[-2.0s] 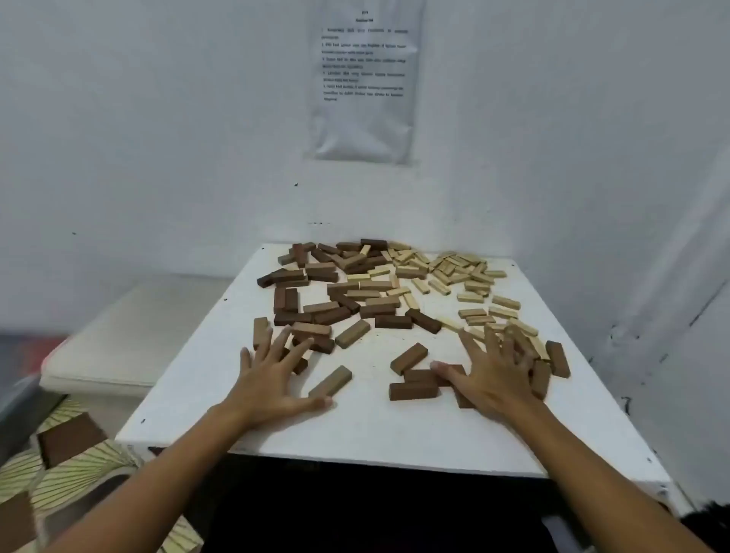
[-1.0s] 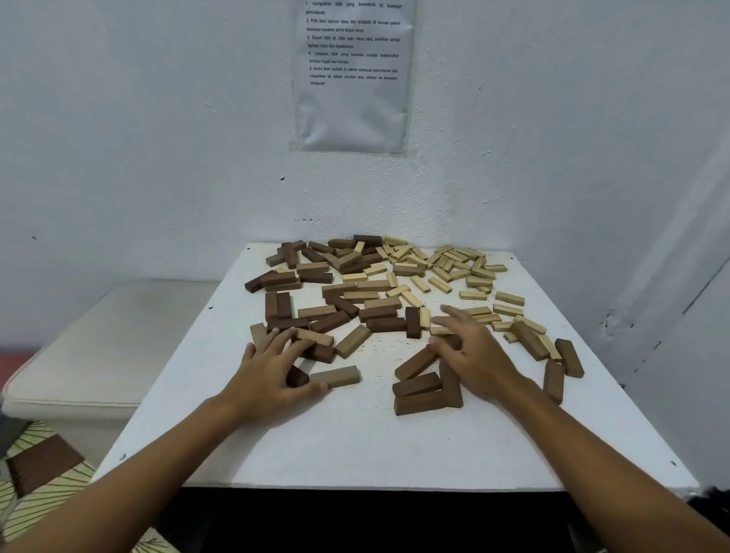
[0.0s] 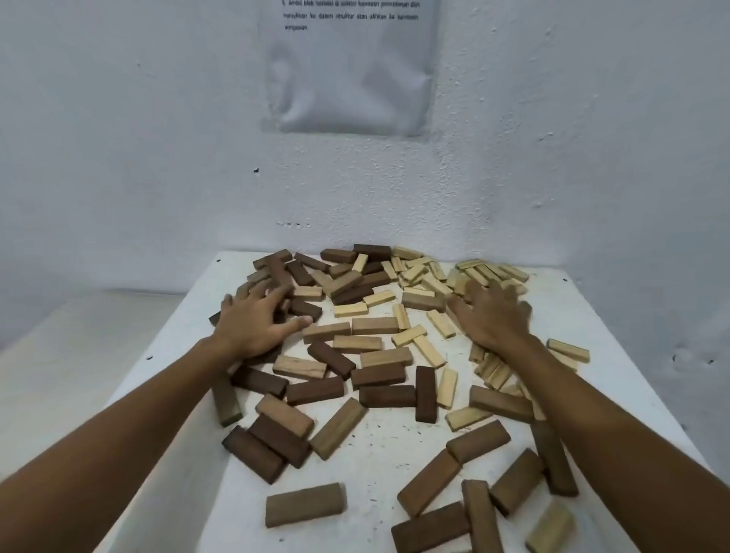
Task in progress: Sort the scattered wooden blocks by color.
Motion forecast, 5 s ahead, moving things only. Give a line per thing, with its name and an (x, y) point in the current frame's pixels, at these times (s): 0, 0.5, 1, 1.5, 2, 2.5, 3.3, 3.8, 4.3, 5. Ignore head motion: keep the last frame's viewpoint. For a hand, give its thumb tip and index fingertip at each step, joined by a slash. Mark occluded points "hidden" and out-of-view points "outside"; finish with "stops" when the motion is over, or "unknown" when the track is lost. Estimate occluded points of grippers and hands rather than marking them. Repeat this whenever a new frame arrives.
heap of mixed wooden blocks: (376, 342) (379, 363) (368, 348) (373, 328) (384, 330) (383, 329) (389, 317) (389, 318) (388, 308) (393, 313)
grayish tan wooden block: hidden hidden hidden hidden hidden hidden (366, 389) (366, 389) (373, 364) (363, 359)
left hand: (307, 317)/(290, 285) (303, 537)/(308, 402) (310, 424)/(291, 355) (327, 398)/(302, 331) (300, 308)/(271, 293) (358, 334)/(357, 292) (349, 316)/(350, 307) (361, 436)/(334, 333) (387, 324)/(364, 320) (346, 280)/(326, 277)
right hand: (447, 297)/(467, 291) outside/(452, 437) (419, 398)/(444, 345) (436, 344)/(446, 312) (494, 314)/(516, 308) (413, 310)/(417, 280) (411, 305)/(417, 299) (450, 352)/(483, 325) (406, 312)/(400, 296) (483, 276)/(489, 263)

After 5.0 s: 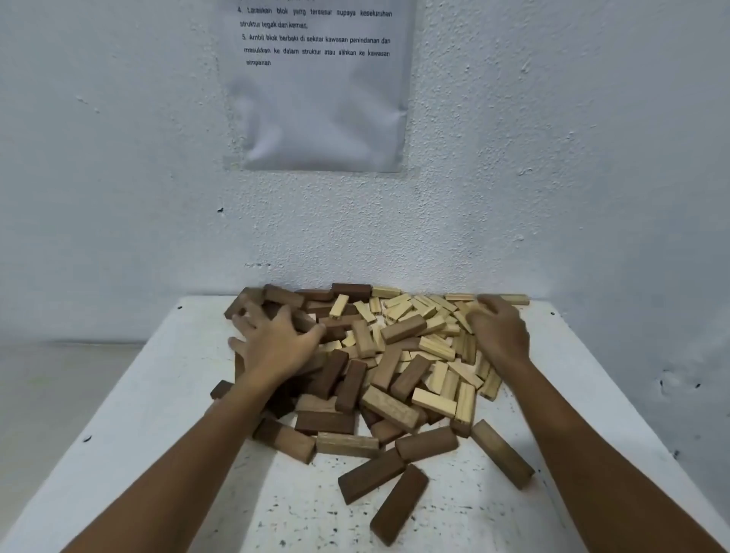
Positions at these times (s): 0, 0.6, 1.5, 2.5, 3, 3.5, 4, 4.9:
heap of mixed wooden blocks: (376, 359) (378, 361) (369, 348) (370, 355) (360, 345) (363, 337) stops
grayish tan wooden block: (347, 445) (347, 445) (347, 445) (347, 445) (345, 429) (361, 423) (320, 458) outside
tan-brown wooden block: hidden hidden hidden (386, 407) (386, 407) (383, 404) (397, 449) outside
left hand: (323, 325)/(301, 321) (357, 383)/(354, 344) (363, 352)/(333, 374) (318, 490)/(283, 381) (318, 421)/(309, 369) (358, 423)/(357, 397) (340, 436)/(342, 403) outside
right hand: (469, 314)/(474, 299) (422, 351)/(418, 308) (452, 322)/(453, 340) (418, 460)/(441, 361) (433, 357)/(430, 327) (400, 399)/(398, 387) (400, 440)/(389, 382) outside/(333, 548)

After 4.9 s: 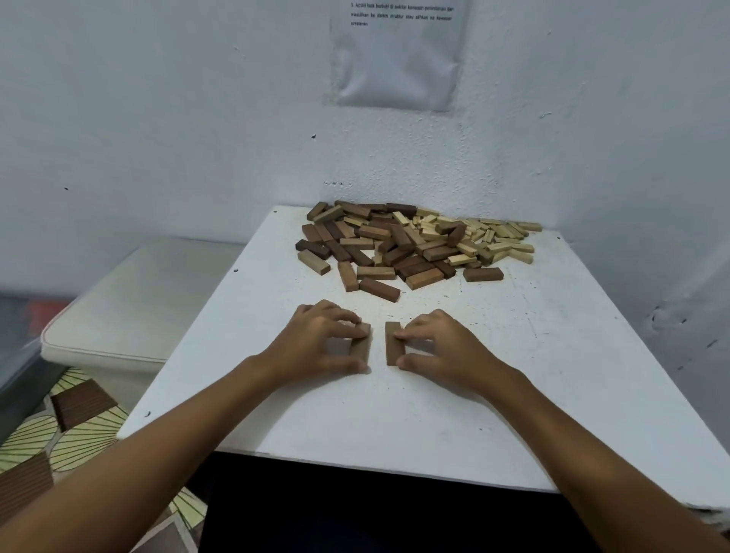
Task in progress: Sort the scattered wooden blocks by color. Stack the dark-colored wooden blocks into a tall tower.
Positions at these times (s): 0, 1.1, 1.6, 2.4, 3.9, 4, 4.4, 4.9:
grayish tan wooden block: (360, 344) (358, 352) (363, 353) (368, 366) (369, 377) stops
tan-brown wooden block: (394, 343) (382, 353) (382, 353) (385, 367) (387, 379) stops
dark brown wooden block: hidden (410, 350) (404, 354) (403, 368) (405, 380) stops
reddish brown wooden block: (348, 276) (348, 276) (348, 276) (348, 276) (351, 279) (353, 281) (354, 300) (369, 303)
medium brown wooden block: (376, 273) (376, 273) (376, 273) (376, 273) (376, 273) (367, 270) (384, 296) (392, 309)
left hand: (370, 364)/(370, 330) (371, 375)/(365, 335) (373, 381)/(372, 325) (383, 391)/(385, 333) (359, 295)/(352, 284) (359, 293)/(352, 284) (358, 309)/(358, 305) (391, 324)/(387, 291)
right hand: (393, 358)/(391, 326) (414, 372)/(411, 351) (404, 377)/(402, 327) (388, 396)/(389, 340) (381, 285)/(377, 259) (374, 284)/(368, 262) (395, 296)/(387, 295) (415, 288)/(405, 275)

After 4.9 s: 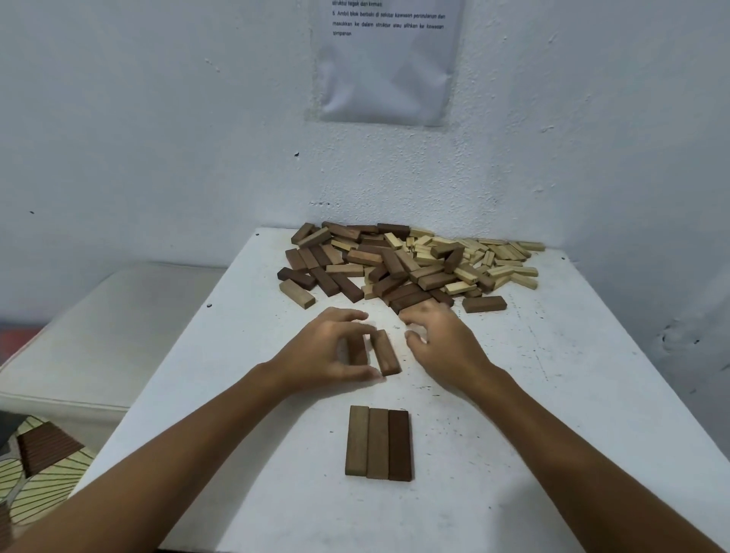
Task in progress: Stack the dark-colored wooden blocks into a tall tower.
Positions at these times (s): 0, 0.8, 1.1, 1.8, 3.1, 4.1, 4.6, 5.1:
reddish brown wooden block: (357, 349) (391, 349) (403, 355) (453, 371) (514, 374) (594, 430) (592, 428) (588, 427)
medium brown wooden block: (384, 352) (414, 349) (426, 352) (470, 374) (510, 387) (592, 448) (588, 446) (583, 442)
orange-brown wooden block: (420, 308) (442, 351) (458, 359) (491, 380) (509, 404) (593, 471) (586, 466) (579, 463)
left hand: (383, 373)/(379, 329) (411, 367)/(410, 337) (409, 383)/(424, 322) (455, 401)/(456, 346) (483, 410)/(531, 331) (578, 362)/(562, 343) (565, 369)/(557, 343) (575, 439)/(573, 374)
right hand: (409, 325)/(398, 309) (437, 369)/(435, 348) (438, 379)/(436, 326) (461, 403)/(467, 335) (535, 413)/(520, 398) (689, 407)/(643, 376) (670, 395)/(636, 361) (603, 463)/(612, 392)

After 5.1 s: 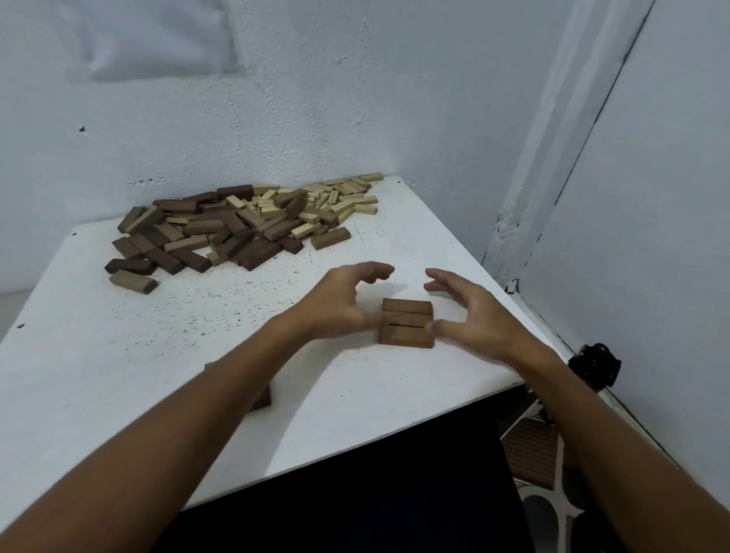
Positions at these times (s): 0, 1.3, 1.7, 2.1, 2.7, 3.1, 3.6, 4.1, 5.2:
reddish brown wooden block: (407, 307) (407, 307) (409, 307) (410, 307) (409, 307) (409, 306) (402, 300) (255, 318) (226, 357)
medium brown wooden block: (407, 319) (407, 319) (409, 319) (409, 320) (409, 319) (409, 319) (402, 314) (257, 332) (228, 374)
orange-brown wooden block: (406, 336) (406, 336) (410, 335) (409, 335) (409, 334) (409, 335) (402, 330) (258, 348) (231, 394)
left hand: (394, 318)/(393, 270) (367, 255)/(370, 252) (371, 263)/(375, 251) (398, 302)/(388, 252) (397, 348)/(402, 267) (396, 346)/(400, 270) (393, 344)/(390, 273) (248, 364)/(247, 290) (217, 415)/(215, 343)
right hand: (425, 330)/(424, 275) (468, 264)/(457, 244) (454, 268)/(445, 245) (425, 306)/(442, 246) (416, 347)/(430, 254) (416, 347)/(433, 255) (410, 340)/(423, 254) (269, 358)/(269, 266) (245, 402)/(234, 326)

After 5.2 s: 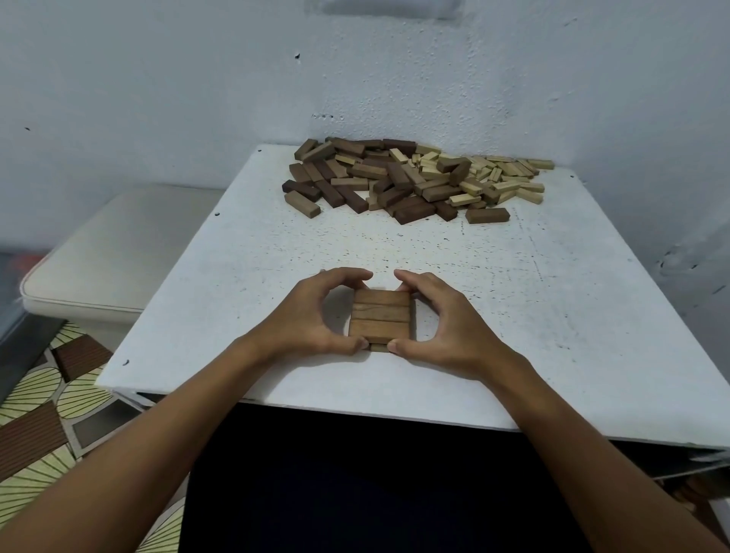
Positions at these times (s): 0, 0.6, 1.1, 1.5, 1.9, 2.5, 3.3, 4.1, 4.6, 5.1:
left hand: (366, 345)/(373, 280) (365, 348)/(374, 276) (369, 354)/(376, 266) (371, 353)/(375, 271) (337, 252)/(342, 240) (331, 255)/(355, 250) (376, 360)/(376, 283) (385, 358)/(375, 307) (385, 354)/(377, 307) (381, 362)/(379, 290)
right hand: (388, 343)/(391, 270) (388, 349)/(391, 268) (397, 356)/(414, 255) (397, 355)/(414, 258) (425, 264)/(426, 245) (427, 264)/(412, 251) (389, 352)/(391, 277) (381, 354)/(388, 306) (383, 353)/(389, 309) (389, 358)/(387, 290)

